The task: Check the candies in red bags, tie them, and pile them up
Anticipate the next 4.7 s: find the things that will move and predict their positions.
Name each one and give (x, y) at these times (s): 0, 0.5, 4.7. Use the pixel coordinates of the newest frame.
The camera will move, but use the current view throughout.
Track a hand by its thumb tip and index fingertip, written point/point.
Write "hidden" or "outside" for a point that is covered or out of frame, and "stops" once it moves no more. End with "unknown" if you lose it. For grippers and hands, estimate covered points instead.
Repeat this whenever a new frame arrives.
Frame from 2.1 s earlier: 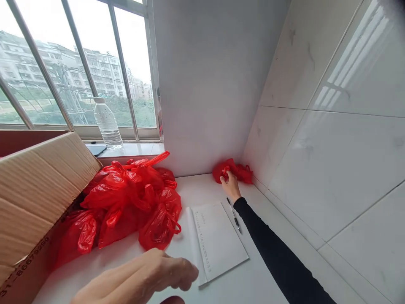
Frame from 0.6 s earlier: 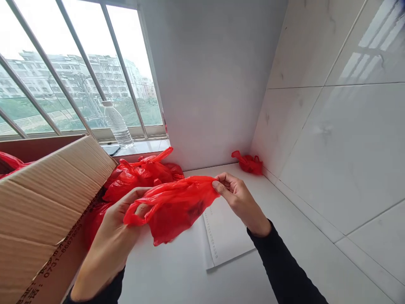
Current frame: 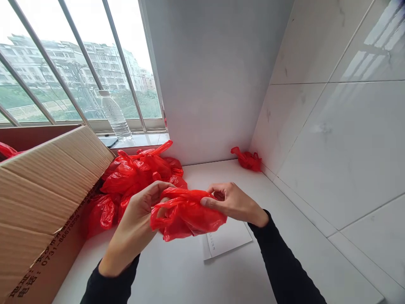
red plastic bag of candies: (188, 215) (196, 210) (198, 261)
left hand: (183, 203)/(179, 193) (185, 213)/(186, 195) (176, 237)/(173, 197)
right hand: (205, 200)/(211, 204) (208, 191)/(217, 195) (199, 234)/(202, 225)

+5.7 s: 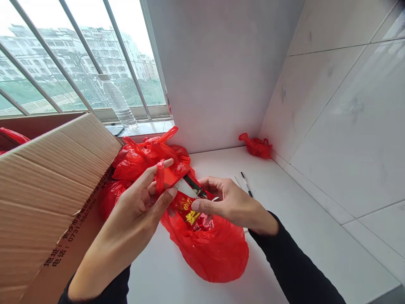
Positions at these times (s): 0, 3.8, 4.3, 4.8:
red plastic bag of candies: (209, 241) (208, 218) (234, 223) (213, 242)
right hand: (190, 213)/(187, 193) (238, 180)/(226, 191) (228, 203)/(230, 206) (209, 195)/(207, 195)

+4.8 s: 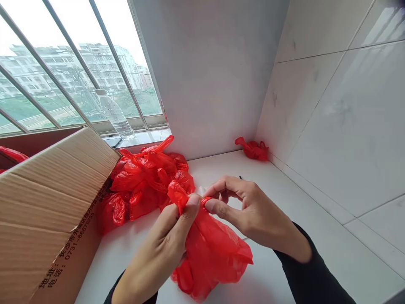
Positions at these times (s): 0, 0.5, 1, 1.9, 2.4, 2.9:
red plastic bag of candies: (210, 253) (202, 238) (214, 250) (203, 212) (201, 190) (228, 251)
left hand: (202, 200)/(195, 220) (206, 208)/(208, 209) (185, 210)/(205, 194) (149, 192)/(149, 198) unknown
right hand: (205, 205)/(204, 204) (205, 215)/(205, 217) (200, 202)/(189, 199) (224, 174)/(225, 173) (241, 159)/(241, 159) (232, 173)/(233, 174)

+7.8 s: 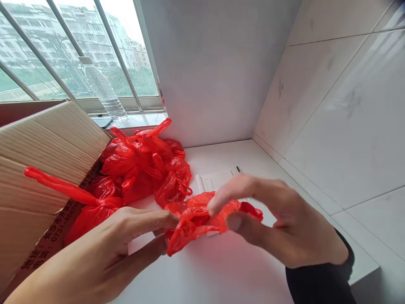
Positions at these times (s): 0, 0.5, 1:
red plastic bag of candies: (204, 218) (195, 217) (203, 209)
right hand: (229, 220)/(212, 210) (220, 202)/(235, 214) (221, 193)/(214, 192)

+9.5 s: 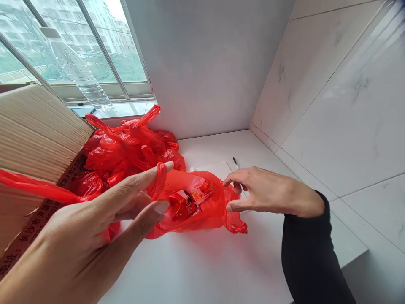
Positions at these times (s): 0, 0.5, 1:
red plastic bag of candies: (190, 203) (148, 215) (210, 228)
right hand: (229, 206)/(227, 192) (198, 214)/(181, 212) (229, 201)/(226, 191)

